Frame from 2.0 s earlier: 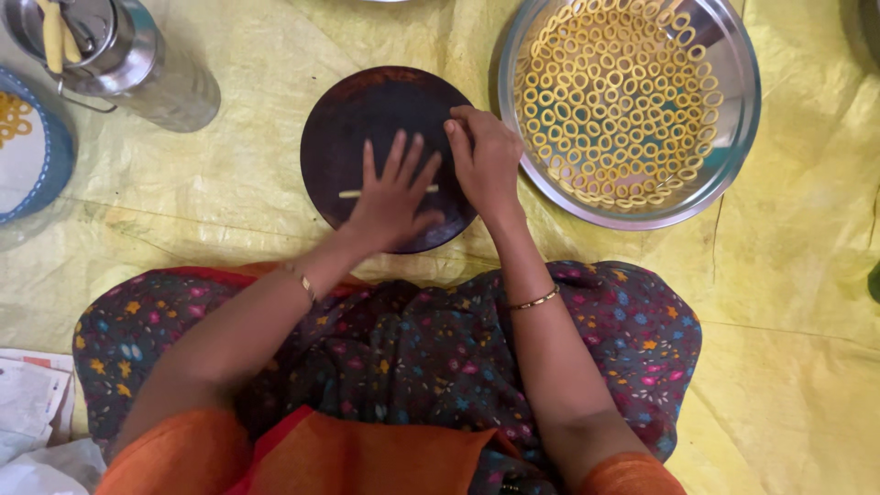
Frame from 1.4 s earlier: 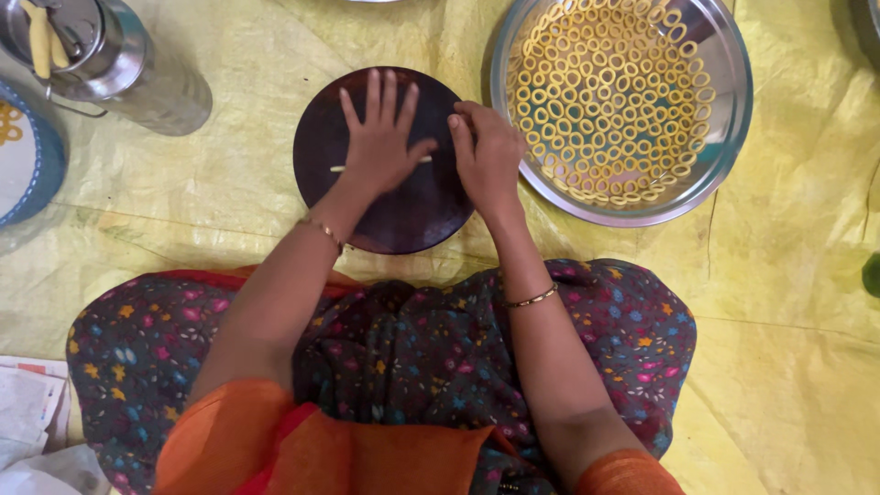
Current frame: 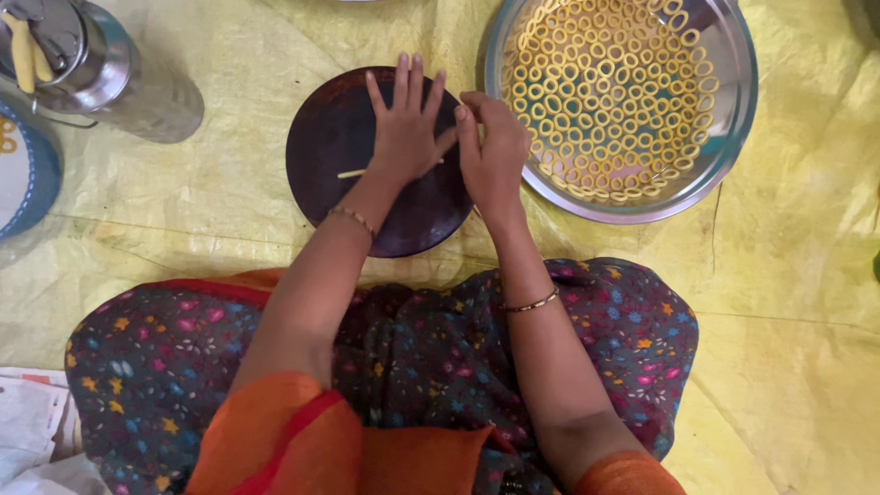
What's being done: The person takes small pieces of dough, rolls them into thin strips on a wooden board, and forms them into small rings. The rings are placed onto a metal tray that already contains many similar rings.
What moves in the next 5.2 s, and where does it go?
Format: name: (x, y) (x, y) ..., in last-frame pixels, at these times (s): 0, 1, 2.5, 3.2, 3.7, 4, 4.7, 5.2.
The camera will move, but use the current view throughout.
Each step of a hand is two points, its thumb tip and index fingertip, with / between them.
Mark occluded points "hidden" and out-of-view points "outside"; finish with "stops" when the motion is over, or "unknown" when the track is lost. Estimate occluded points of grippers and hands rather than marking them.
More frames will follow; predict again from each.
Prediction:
thin yellow dough strip: (390, 168) (392, 175) (387, 162) (384, 173) (386, 213) (381, 184) (384, 222) (377, 169)
left hand: (461, 126)/(439, 70) (472, 156)/(465, 102) (417, 111)/(385, 53) (409, 136)/(373, 80) (403, 240)/(390, 179) (397, 168)/(368, 111) (411, 257)/(399, 192) (409, 118)/(379, 61)
right hand: (463, 108)/(467, 97) (464, 108)/(465, 96) (461, 109)/(460, 102) (445, 116)/(452, 100) (442, 118)/(447, 102) (441, 120)/(446, 104) (437, 123)/(445, 105) (446, 120)/(451, 104)

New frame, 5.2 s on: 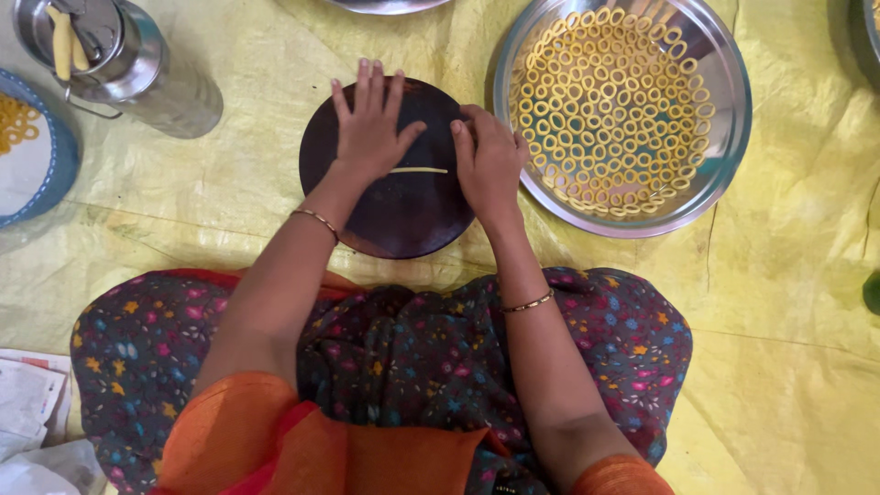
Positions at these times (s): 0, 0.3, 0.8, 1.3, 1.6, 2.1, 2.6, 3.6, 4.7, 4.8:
thin yellow dough strip: (389, 170) (388, 201) (387, 168) (396, 205) (393, 170) (401, 198) (398, 171) (398, 167) (398, 189) (398, 204)
left hand: (423, 124)/(397, 69) (439, 216)/(428, 158) (447, 123)/(417, 65) (478, 233)/(472, 173) (475, 144)/(455, 90) (488, 243)/(494, 184) (467, 144)/(452, 85) (482, 134)/(468, 78) (458, 190)/(451, 133) (455, 224)/(456, 167)
right hand: (459, 125)/(465, 111) (459, 122)/(460, 111) (483, 113)/(475, 107) (502, 110)/(490, 97) (503, 105)/(492, 95) (504, 106)/(493, 94) (498, 107)/(492, 97) (521, 95)/(528, 73) (487, 105)/(496, 81) (487, 104)/(498, 80)

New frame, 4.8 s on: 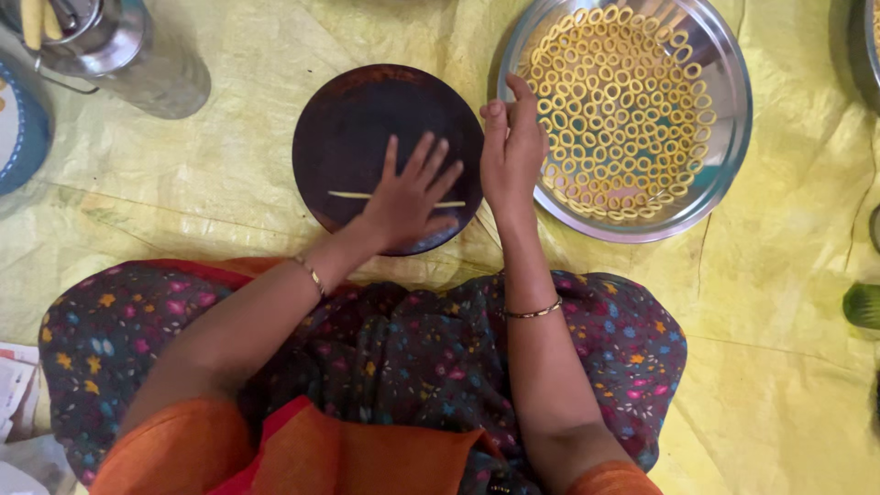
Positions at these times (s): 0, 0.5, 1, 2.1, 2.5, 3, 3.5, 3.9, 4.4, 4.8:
thin yellow dough strip: (396, 199) (397, 163) (400, 197) (403, 170) (403, 182) (405, 170) (404, 186) (404, 170) (401, 214) (403, 164)
left hand: (455, 222)/(457, 164) (467, 121)/(450, 64) (468, 234)/(472, 173) (464, 134)/(434, 74) (487, 198)/(479, 139) (493, 158)/(476, 102) (498, 228)/(498, 169) (482, 134)/(465, 80) (453, 230)/(448, 170) (456, 109)/(432, 50)
right hand: (498, 103)/(510, 78) (506, 101)/(522, 76) (501, 103)/(515, 78) (507, 104)/(520, 78) (525, 98)/(532, 75) (518, 99)/(525, 75) (522, 99)/(530, 74) (518, 100)/(526, 77) (512, 100)/(518, 77) (512, 100)/(516, 78)

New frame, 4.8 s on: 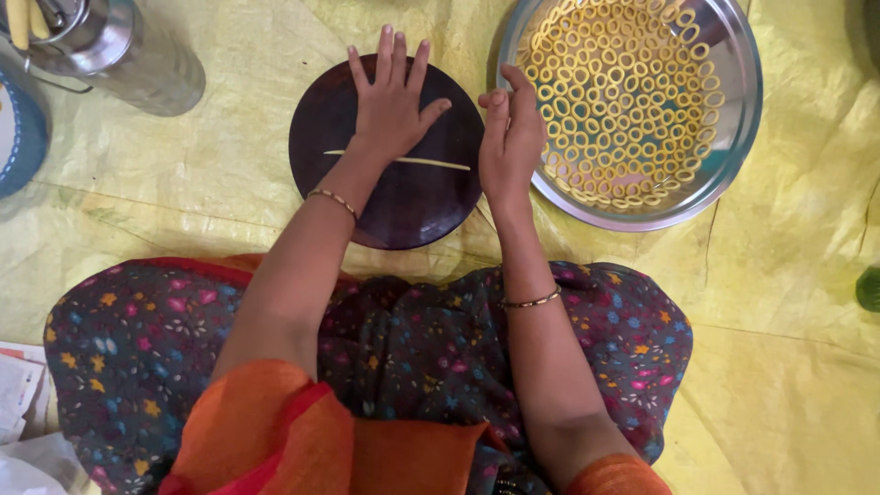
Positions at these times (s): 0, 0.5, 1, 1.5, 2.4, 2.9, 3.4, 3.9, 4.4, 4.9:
thin yellow dough strip: (397, 159) (396, 203) (395, 166) (395, 185) (389, 152) (389, 155) (388, 158) (388, 159) (385, 171) (387, 159)
left hand: (449, 102)/(423, 42) (436, 231)/(437, 168) (417, 150)/(409, 87) (414, 191)/(413, 128) (365, 178)/(314, 143) (357, 179)/(336, 145) (367, 198)/(337, 147) (379, 187)/(347, 135) (379, 219)/(346, 163) (397, 122)/(375, 59)
right hand: (503, 90)/(507, 67) (500, 92)/(504, 67) (492, 93)/(498, 71) (491, 94)/(493, 74) (487, 100)/(491, 77) stops

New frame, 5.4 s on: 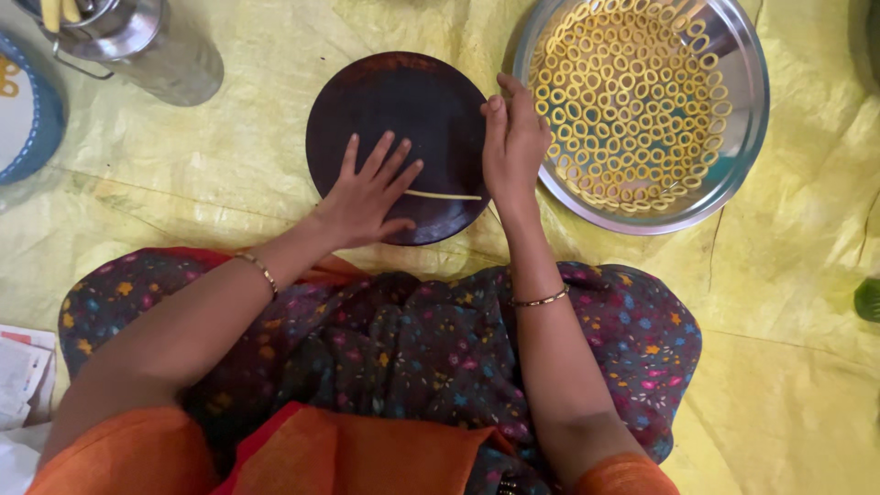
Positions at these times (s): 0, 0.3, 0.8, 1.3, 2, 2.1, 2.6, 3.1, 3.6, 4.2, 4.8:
thin yellow dough strip: (406, 193) (409, 159) (408, 187) (407, 140) (410, 173) (410, 173) (408, 155) (404, 155) (404, 154) (405, 162) (408, 149)
left hand: (413, 227)/(417, 163) (421, 151)/(409, 86) (417, 214)/(419, 153) (411, 100)/(387, 42) (464, 217)/(467, 155) (470, 225)/(476, 164) (420, 103)/(391, 44) (374, 118)/(337, 62) (363, 86)/(313, 35) (384, 120)/(339, 68) (455, 130)/(436, 70)

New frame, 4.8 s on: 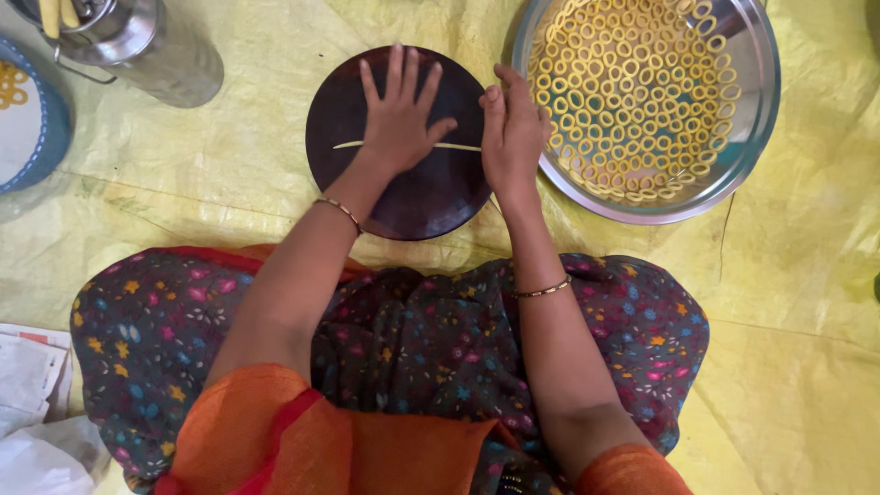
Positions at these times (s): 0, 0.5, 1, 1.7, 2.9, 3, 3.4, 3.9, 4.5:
thin yellow dough strip: (408, 143) (409, 159) (408, 176) (406, 143) (412, 174) (414, 162) (412, 148) (407, 146) (404, 155)
left hand: (455, 124)/(436, 63) (454, 154)/(438, 94) (423, 183)/(410, 116) (466, 128)/(448, 63) (509, 213)/(507, 153) (513, 188)/(511, 131) (429, 146)/(376, 81) (395, 181)/(356, 127) (395, 192)/(357, 136)
right hand: (493, 90)/(500, 69) (491, 92)/(497, 72) (494, 93)/(499, 71) (511, 80)/(512, 62) (531, 80)/(535, 55) (530, 79)/(534, 56) (533, 80)/(535, 58) (527, 81)/(531, 58) (525, 83)/(527, 62)

